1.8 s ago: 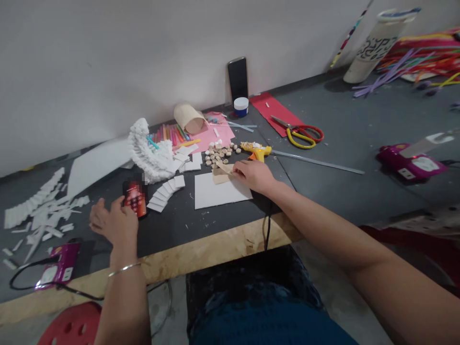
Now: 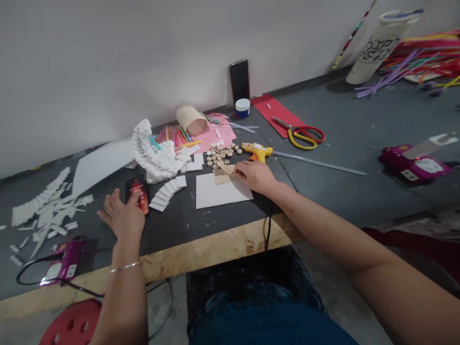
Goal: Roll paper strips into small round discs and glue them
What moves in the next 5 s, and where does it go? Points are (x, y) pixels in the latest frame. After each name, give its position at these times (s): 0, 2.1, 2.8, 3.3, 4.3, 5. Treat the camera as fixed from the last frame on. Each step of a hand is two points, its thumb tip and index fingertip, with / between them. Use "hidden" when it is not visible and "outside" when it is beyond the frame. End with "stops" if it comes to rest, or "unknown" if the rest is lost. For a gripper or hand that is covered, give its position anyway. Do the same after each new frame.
left hand: (137, 203)/(140, 195) (119, 210)/(120, 200) (129, 191)/(126, 182) (110, 211)/(113, 199) (123, 192)/(125, 184) (109, 198)/(111, 188)

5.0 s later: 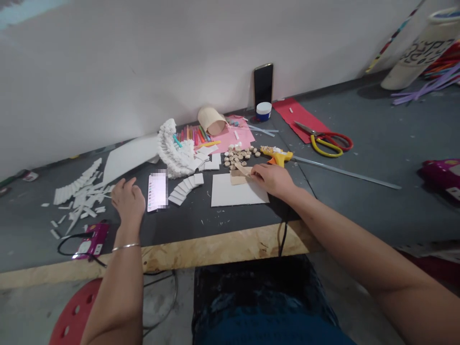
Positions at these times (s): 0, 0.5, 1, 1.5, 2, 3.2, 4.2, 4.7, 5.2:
left hand: (135, 186)/(136, 178) (147, 192)/(149, 192) unknown
right hand: (254, 175)/(254, 176) (254, 175)/(253, 176) (254, 175)/(254, 176) (254, 175)/(254, 176) (253, 176)/(254, 176) (254, 176)/(254, 176) (254, 176)/(254, 176) (253, 175)/(254, 176) (245, 179)/(245, 181)

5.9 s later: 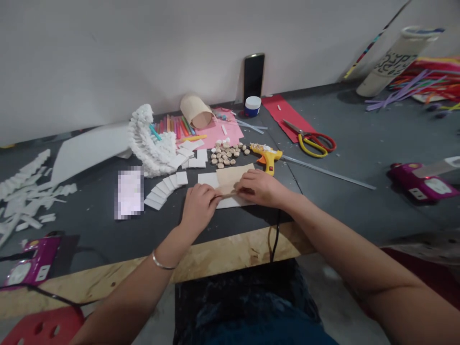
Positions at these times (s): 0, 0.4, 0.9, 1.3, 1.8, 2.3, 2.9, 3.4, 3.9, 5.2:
wide rectangular tan paper piece: (234, 175) (234, 175) (234, 175) (234, 175) (234, 175) (234, 175) (234, 175) (237, 174) (233, 149) (233, 149)
left hand: (221, 197)/(221, 197) (215, 199)/(214, 200) (212, 196)/(209, 201) (211, 197)/(207, 203) (212, 198)/(206, 204) (211, 196)/(204, 204) (209, 196)/(218, 194) (212, 200)/(228, 195) (216, 203)/(223, 199) (224, 215)/(215, 196)
right hand: (240, 193)/(238, 193) (241, 192)/(241, 193) (238, 190)/(245, 192) (238, 190)/(244, 192) (238, 190)/(248, 193) (238, 189)/(249, 190) (241, 187)/(246, 184) (246, 177)/(244, 173) (227, 206)/(223, 182) (243, 208)/(242, 190)

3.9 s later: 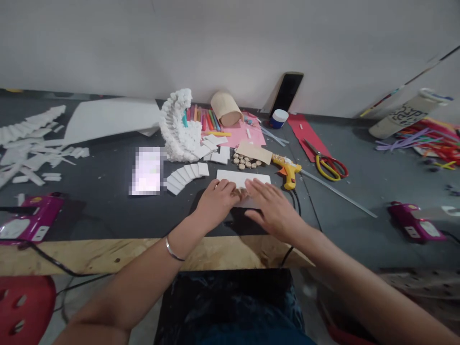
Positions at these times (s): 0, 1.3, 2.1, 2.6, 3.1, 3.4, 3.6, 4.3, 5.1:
left hand: (234, 198)/(240, 196) (241, 211)/(234, 191) (229, 202)/(230, 203) (230, 193)/(233, 195) (229, 197)/(227, 199) (227, 198)/(227, 198) (227, 198)/(226, 199) (226, 195)/(222, 197) (226, 194)/(220, 197)
right hand: (249, 202)/(247, 179) (261, 208)/(262, 191) (249, 206)/(249, 200) (256, 192)/(251, 194) (258, 198)/(256, 199) (260, 200)/(259, 198) (259, 199)/(258, 200) (261, 195)/(261, 198) (260, 195)/(264, 198)

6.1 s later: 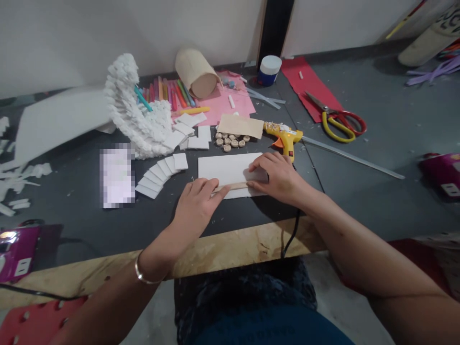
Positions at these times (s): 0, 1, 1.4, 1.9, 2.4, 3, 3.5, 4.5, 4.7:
narrow folded tan paper strip: (236, 186) (232, 190) (228, 189) (227, 188) (229, 187) (228, 194) (228, 188) stops
left hand: (215, 197)/(229, 188) (231, 207)/(234, 188) (214, 205)/(216, 190) (252, 227)/(242, 191) (225, 211)/(222, 190) (220, 198)/(218, 199) (219, 186)/(216, 189) (219, 189)/(218, 195) (219, 190)/(215, 194)
right hand: (251, 181)/(251, 173) (240, 220)/(236, 186) (241, 218)/(238, 186) (242, 217)/(240, 187) (244, 210)/(239, 187) (245, 193)/(246, 191) (242, 183)/(244, 184) (244, 189)/(239, 192) (244, 189)/(238, 193)

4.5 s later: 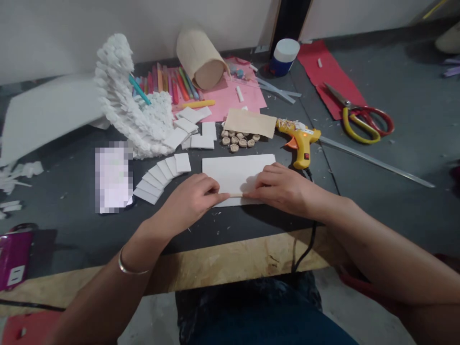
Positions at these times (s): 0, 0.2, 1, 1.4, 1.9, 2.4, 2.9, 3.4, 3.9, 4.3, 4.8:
narrow folded tan paper strip: (234, 196) (235, 195) (230, 195) (228, 195) (228, 196) (241, 193) (248, 192) (251, 199) (249, 195) (249, 197) (256, 191)
left hand: (226, 196)/(224, 200) (226, 198)/(221, 200) (213, 198)/(221, 198) (212, 200)/(220, 197) (223, 204)/(227, 188) (261, 233)/(240, 190) (259, 228)/(243, 191) (255, 226)/(249, 193) (254, 225)/(253, 194) (247, 203)/(245, 194) (252, 194)/(245, 192)
right hand: (254, 196)/(248, 198) (254, 196)/(247, 198) (256, 195)/(242, 197) (255, 195)/(236, 197) (254, 196)/(237, 197) (257, 195)/(245, 193) (259, 192)/(255, 194) (273, 201)/(259, 198) (275, 190)/(267, 189) (262, 191)/(263, 193) (265, 192)/(264, 192)

